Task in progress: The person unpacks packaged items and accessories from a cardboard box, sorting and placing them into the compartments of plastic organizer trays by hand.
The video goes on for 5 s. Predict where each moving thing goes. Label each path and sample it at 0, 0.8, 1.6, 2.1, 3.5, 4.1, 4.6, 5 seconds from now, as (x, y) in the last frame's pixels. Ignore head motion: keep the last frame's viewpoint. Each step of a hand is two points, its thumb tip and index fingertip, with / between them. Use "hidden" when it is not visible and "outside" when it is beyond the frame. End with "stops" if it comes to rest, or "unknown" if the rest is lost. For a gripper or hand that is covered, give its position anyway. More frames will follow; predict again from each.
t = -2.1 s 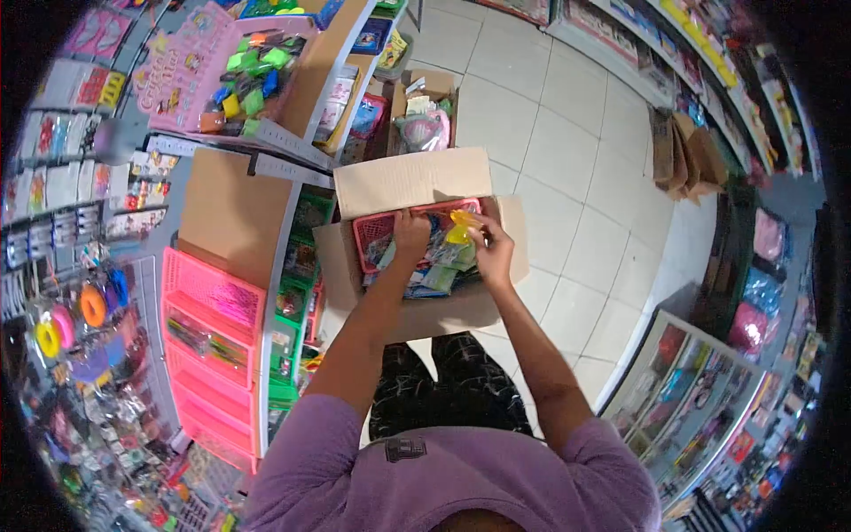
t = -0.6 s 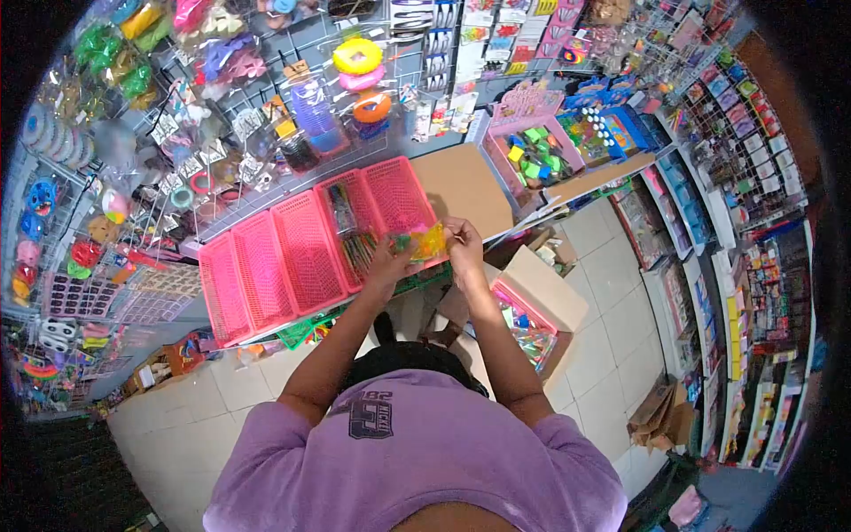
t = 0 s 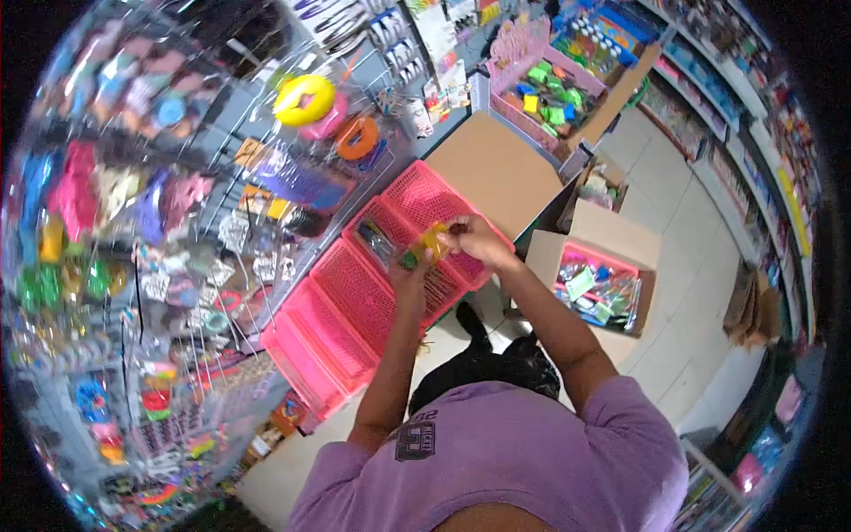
yellow item in clear packet: (432, 242) (405, 199) stops
green item in clear packet: (408, 259) (376, 254) (396, 243) (384, 251) (414, 184) stops
left hand: (428, 252)/(411, 245) (390, 244)/(380, 236) (402, 240)/(394, 232) (385, 250)/(378, 240) (392, 241)/(391, 235) (445, 235)/(446, 229) (579, 253)/(577, 244) (599, 273)/(597, 268)
right hand: (440, 236)/(441, 233) (412, 192)/(412, 182) (432, 190)/(433, 173) (429, 193)/(428, 177) (422, 185)/(421, 176) (469, 219)/(468, 195) (621, 291)/(624, 277) (600, 280)/(600, 269)

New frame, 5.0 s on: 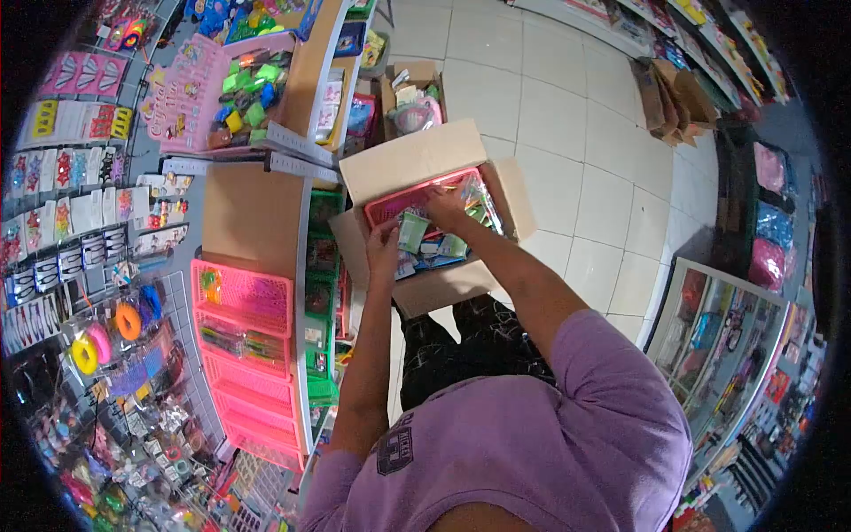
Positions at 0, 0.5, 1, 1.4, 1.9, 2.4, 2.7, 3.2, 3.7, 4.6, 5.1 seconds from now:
green item in clear packet: (209, 277) (209, 277) (209, 277) (209, 277) (209, 277) (204, 289) (200, 297) (195, 311) (196, 315) (198, 308) (200, 305)
clear pack of multicolored items: hidden hidden (403, 215) (301, 269) (243, 301) (236, 263) (245, 261) (227, 274) (217, 277) stops
left hand: (395, 231)/(393, 223) (398, 236)/(393, 231) (344, 238)/(371, 232) (271, 308)/(276, 294) (214, 342)/(220, 329) (206, 284)/(194, 275) (211, 282)/(199, 273) (195, 314)/(183, 313) (194, 314)/(184, 316) (212, 298)/(206, 293) (195, 308)/(189, 308)
right hand: (432, 212)/(425, 201) (410, 212)/(416, 204) (429, 213)/(423, 204) (292, 273)/(270, 244) (217, 322)/(213, 289) (206, 280)/(214, 254) (216, 277)/(222, 252) (212, 283)/(204, 271) (207, 297)/(191, 278) (206, 298)/(197, 276) (201, 288)/(195, 274)

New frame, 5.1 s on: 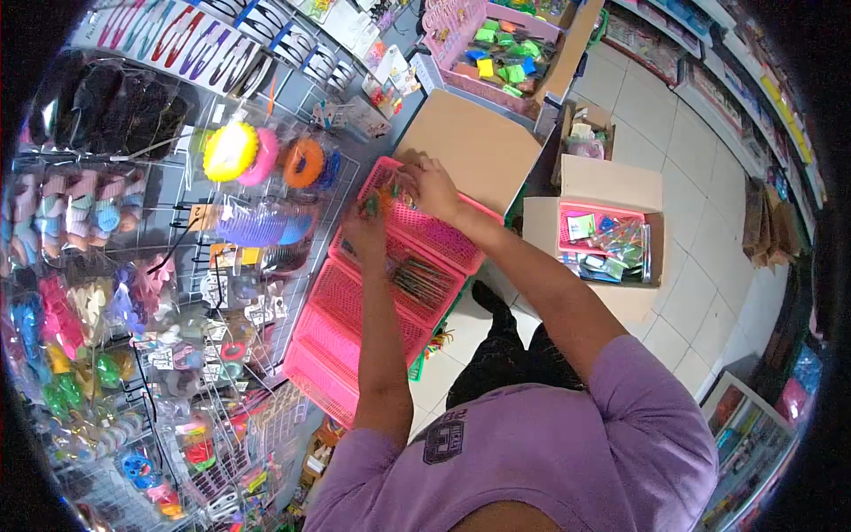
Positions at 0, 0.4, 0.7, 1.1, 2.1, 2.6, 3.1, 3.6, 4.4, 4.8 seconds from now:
green item in clear packet: (371, 206) (393, 214) (396, 211) (394, 209) hidden hidden hidden hidden hidden hidden
blue item in clear packet: (605, 225) (605, 225) (605, 225) (605, 225) (605, 225) (599, 227) (593, 230) (585, 233) (432, 214) (390, 211)
left hand: (375, 204)/(363, 201) (393, 218)/(384, 206) (394, 224)/(380, 208) (395, 209)/(381, 193) (551, 210)/(552, 185) (586, 245)/(584, 229) (574, 238)/(568, 226) (585, 241)/(579, 223) (423, 222)/(409, 212) (392, 224)/(382, 209)
right hand: (407, 185)/(407, 168) (394, 204)/(396, 183) (407, 218)/(400, 200) (402, 223)/(404, 218) (570, 212)/(569, 197) (607, 236)/(610, 229) (614, 223)/(617, 213) (601, 240)/(603, 227) (447, 215)/(450, 207) (404, 211)/(403, 203)

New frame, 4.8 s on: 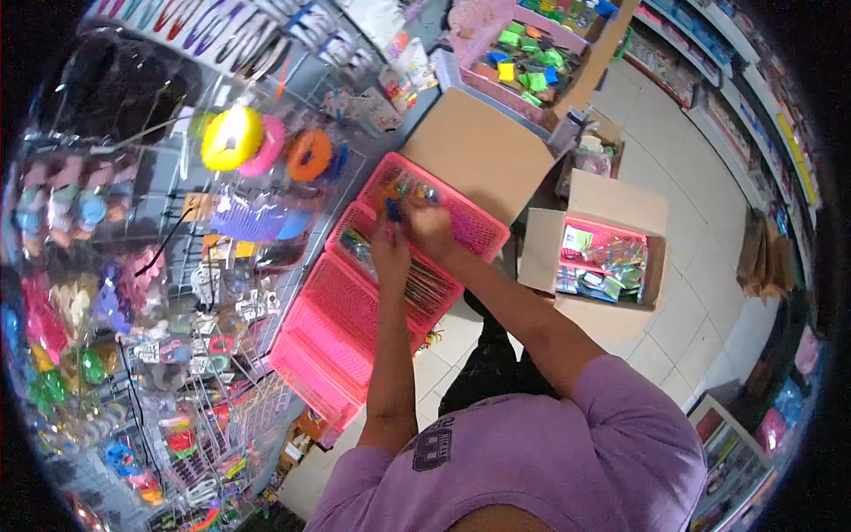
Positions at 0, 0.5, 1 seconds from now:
left hand: (396, 226)/(386, 208) (474, 224)/(475, 214) (594, 248)/(599, 242)
right hand: (409, 212)/(408, 203) (538, 229)/(538, 220) (587, 246)/(594, 238)

